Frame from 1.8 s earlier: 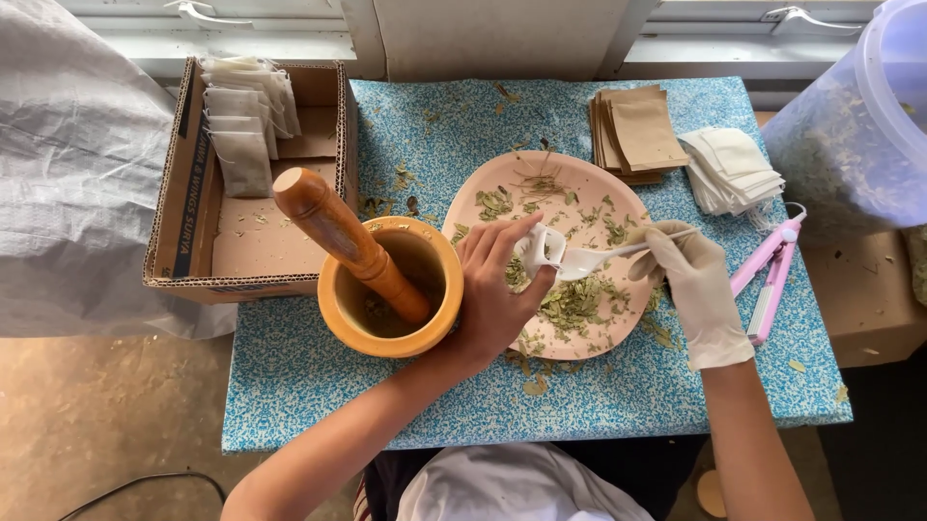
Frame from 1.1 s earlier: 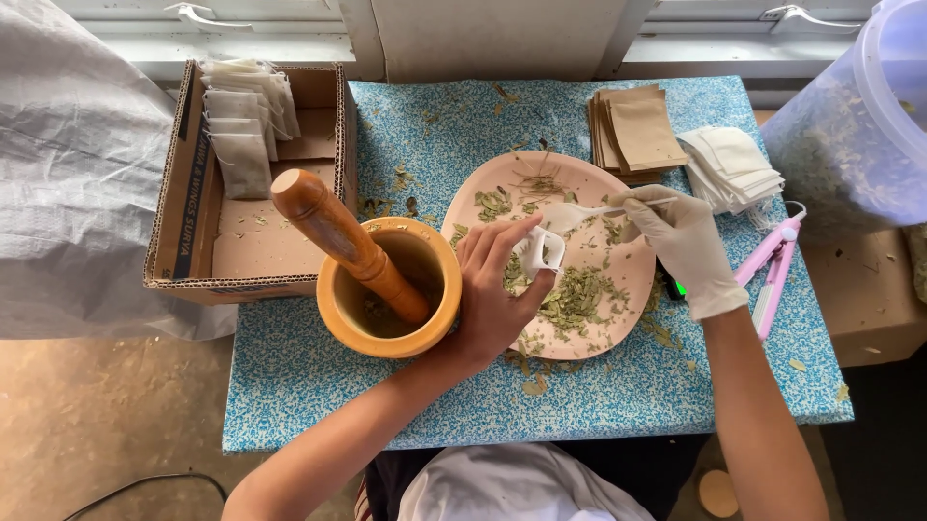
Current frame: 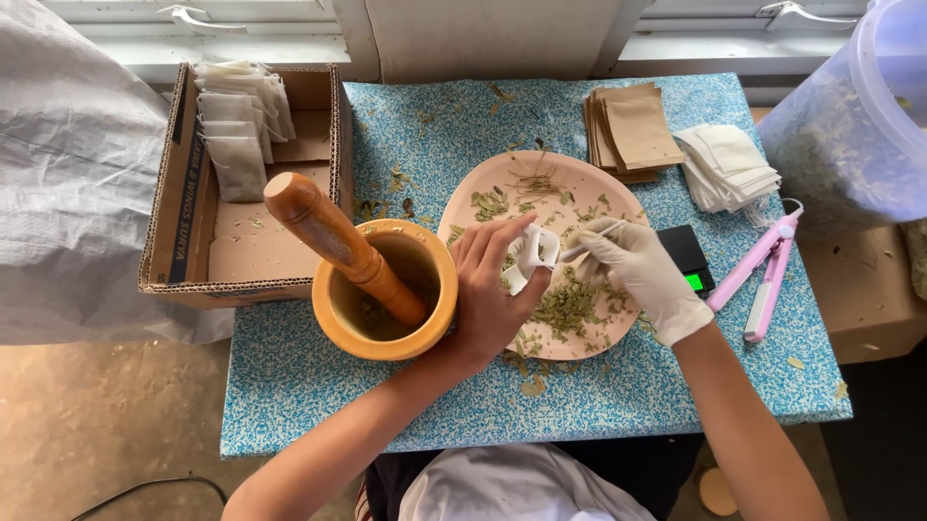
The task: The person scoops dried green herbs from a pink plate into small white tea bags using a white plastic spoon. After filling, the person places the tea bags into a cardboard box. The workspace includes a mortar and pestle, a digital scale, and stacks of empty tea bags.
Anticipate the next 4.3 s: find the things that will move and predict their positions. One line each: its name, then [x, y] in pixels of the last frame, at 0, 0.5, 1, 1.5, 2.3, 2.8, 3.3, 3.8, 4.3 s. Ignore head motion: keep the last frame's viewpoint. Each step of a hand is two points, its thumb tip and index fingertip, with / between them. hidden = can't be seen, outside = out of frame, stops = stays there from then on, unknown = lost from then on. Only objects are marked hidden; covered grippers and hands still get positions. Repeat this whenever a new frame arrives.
white plastic spoon: [579, 249] [594, 215] [576, 262] [651, 214] [588, 243] [589, 245] [589, 253] [623, 229] [549, 271]
small white tea bag: [533, 255] [534, 246] [535, 247] [539, 251] [535, 267] [541, 271] [549, 274] [555, 276] [551, 260]
left hand: [543, 261]/[534, 214] [541, 259]/[528, 213] [542, 260]/[530, 212] [547, 263]/[537, 218] [570, 272]/[548, 223] [531, 245]/[537, 229] [540, 245]/[547, 232] [544, 254]/[548, 236] [529, 244]/[528, 219]
right hand: [576, 233]/[568, 245] [624, 202]/[611, 202] [587, 242]/[576, 252] [693, 183]/[682, 200] [598, 231]/[593, 235] [607, 216]/[596, 236] [590, 236]/[580, 248] [665, 199]/[649, 206] [599, 249]/[600, 222]

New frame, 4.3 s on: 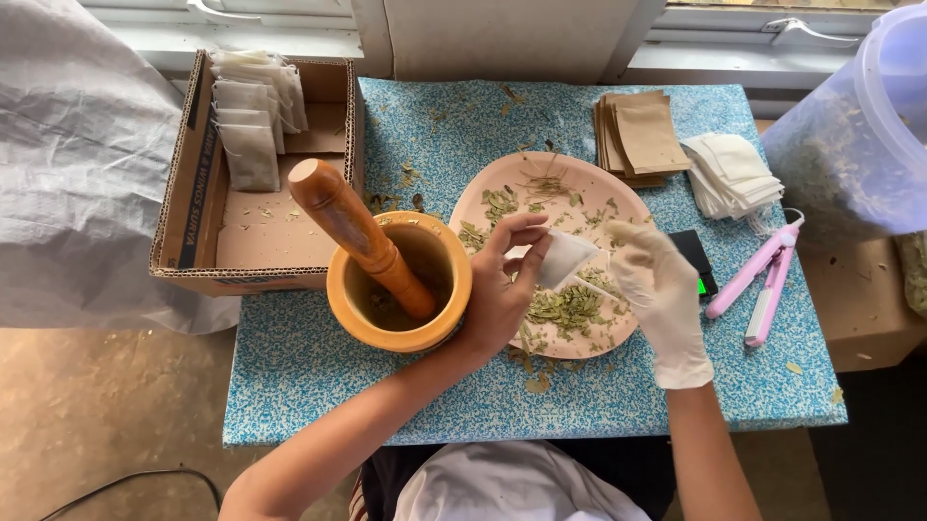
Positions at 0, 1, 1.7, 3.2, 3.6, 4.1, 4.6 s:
small white tea bag: [563, 258] [599, 279] [723, 229] [694, 246] stops
left hand: [542, 241]/[543, 217] [602, 301]/[598, 286] [706, 230]/[680, 241] [664, 225]/[655, 227] stops
right hand: [610, 249]/[611, 222] [605, 275]/[629, 244] [743, 232]/[763, 212] [747, 248]/[749, 234] stops

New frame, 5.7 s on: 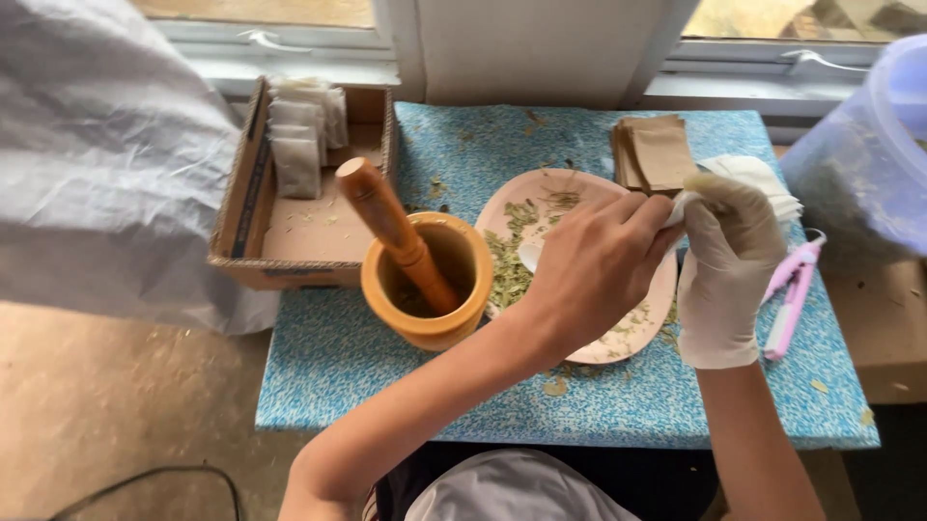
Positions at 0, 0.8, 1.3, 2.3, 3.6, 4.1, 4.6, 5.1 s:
small white tea bag: [676, 210] [300, 122] [301, 161] [308, 173] [299, 158] [302, 166] stops
left hand: [680, 226]/[651, 237] [297, 114]/[286, 115] [288, 166]/[294, 168] [301, 198]/[305, 196] [302, 177]/[298, 175] [268, 121]/[272, 106] [709, 342]/[671, 344] [726, 253]/[756, 222]
right hand: [688, 202]/[699, 185] [307, 108]/[311, 93] [303, 154]/[304, 146] [338, 175]/[326, 171] [329, 138]/[313, 154] [485, 153]/[460, 163] [766, 176]/[752, 155] [745, 203]/[748, 197]

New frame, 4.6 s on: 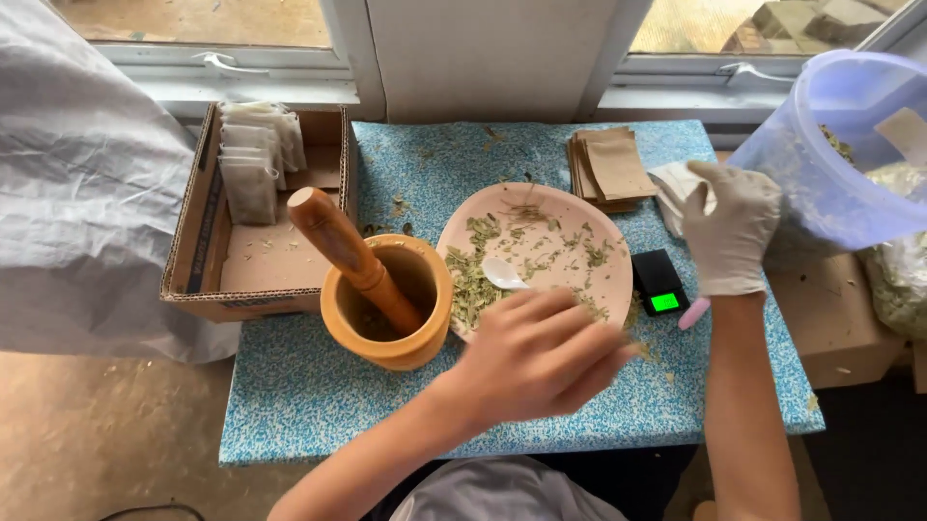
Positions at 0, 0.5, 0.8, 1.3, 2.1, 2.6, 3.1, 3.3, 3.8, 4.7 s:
small white tea bag: [675, 181] [683, 185] [682, 185] [616, 201] [545, 230] [566, 242] [554, 237] [548, 236] [562, 248] [540, 233]
left hand: [638, 349]/[606, 352] [673, 256]/[698, 225] [677, 247]/[699, 215] [605, 223]/[586, 200] [551, 242]/[535, 266] [540, 242]/[522, 201] [550, 244]/[536, 254] [550, 247]/[535, 256] [563, 249]/[551, 251] [533, 227]/[547, 228]
right hand: [702, 182]/[688, 163] [690, 206]/[692, 201] [707, 188]/[711, 188] [660, 193]/[649, 194] [538, 260]/[548, 240] [567, 244]/[569, 248] [559, 258]/[580, 215] [558, 253]/[569, 220] [567, 255]/[558, 252] [554, 237]/[541, 237]

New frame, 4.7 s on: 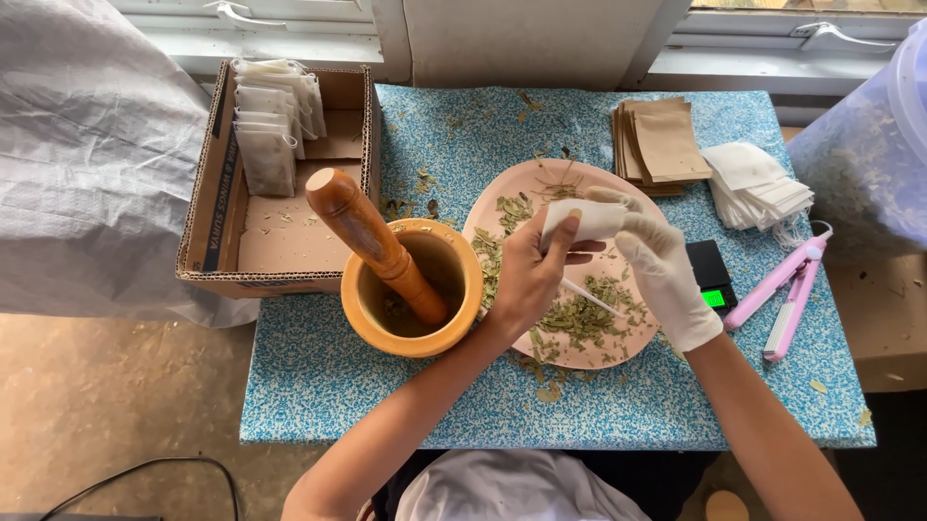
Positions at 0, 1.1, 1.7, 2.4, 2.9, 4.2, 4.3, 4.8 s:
white plastic spoon: [577, 289] [577, 289] [577, 289] [577, 289] [577, 289] [590, 321] [595, 309] [515, 262]
small white tea bag: [584, 221] [601, 214] [621, 226] [616, 241] [604, 237] [579, 218] [577, 215] [614, 244]
pink plate: [566, 263] [566, 263] [566, 263] [566, 263] [566, 263] [570, 251] [570, 241] [570, 239]
left hand: [577, 214]/[591, 215] [615, 256]/[616, 257] [627, 270]/[608, 205] [606, 256]/[608, 226] [600, 243]/[594, 222] [593, 229]/[572, 200] [593, 226]/[569, 196] [638, 249]/[634, 208]
right hand: [601, 228]/[585, 226] [647, 238]/[606, 217] [666, 233]/[596, 216] [627, 243]/[586, 212] [665, 216]/[630, 224] [580, 366]/[598, 318] [585, 352]/[603, 306] [563, 244]/[575, 250]

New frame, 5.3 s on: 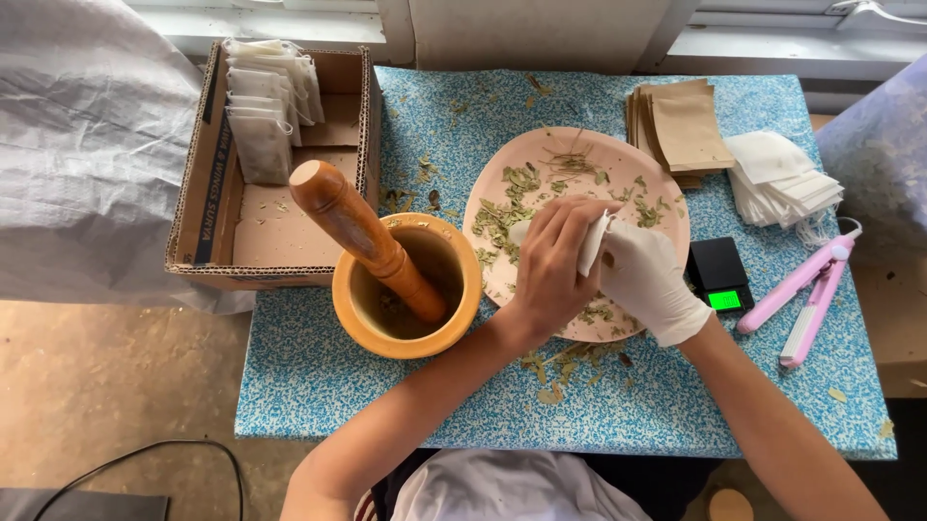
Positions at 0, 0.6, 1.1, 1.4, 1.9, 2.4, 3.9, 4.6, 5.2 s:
white plastic spoon: [523, 233] [509, 249] [532, 219] [656, 160] [615, 202] [653, 178] [600, 214] [631, 170] [661, 165]
small white tea bag: [592, 243] [607, 297] [600, 281] [579, 244] [596, 230] [607, 231] [590, 255] [597, 229] [599, 217]
left hand: [605, 230]/[618, 208] [624, 287]/[639, 255] [629, 272]/[627, 240] [603, 231]/[591, 202] [612, 241]/[593, 190] [640, 251]/[611, 195] [553, 214]/[562, 198] [578, 204]/[556, 164] [598, 216]/[594, 225]
right hand: [590, 246]/[589, 245] [596, 230]/[589, 215] [608, 217]/[599, 189] [646, 196]/[633, 192] [596, 226]/[607, 225] [617, 202]/[625, 220] [588, 242]/[593, 229] [615, 210]/[620, 199] [635, 200]/[628, 196]

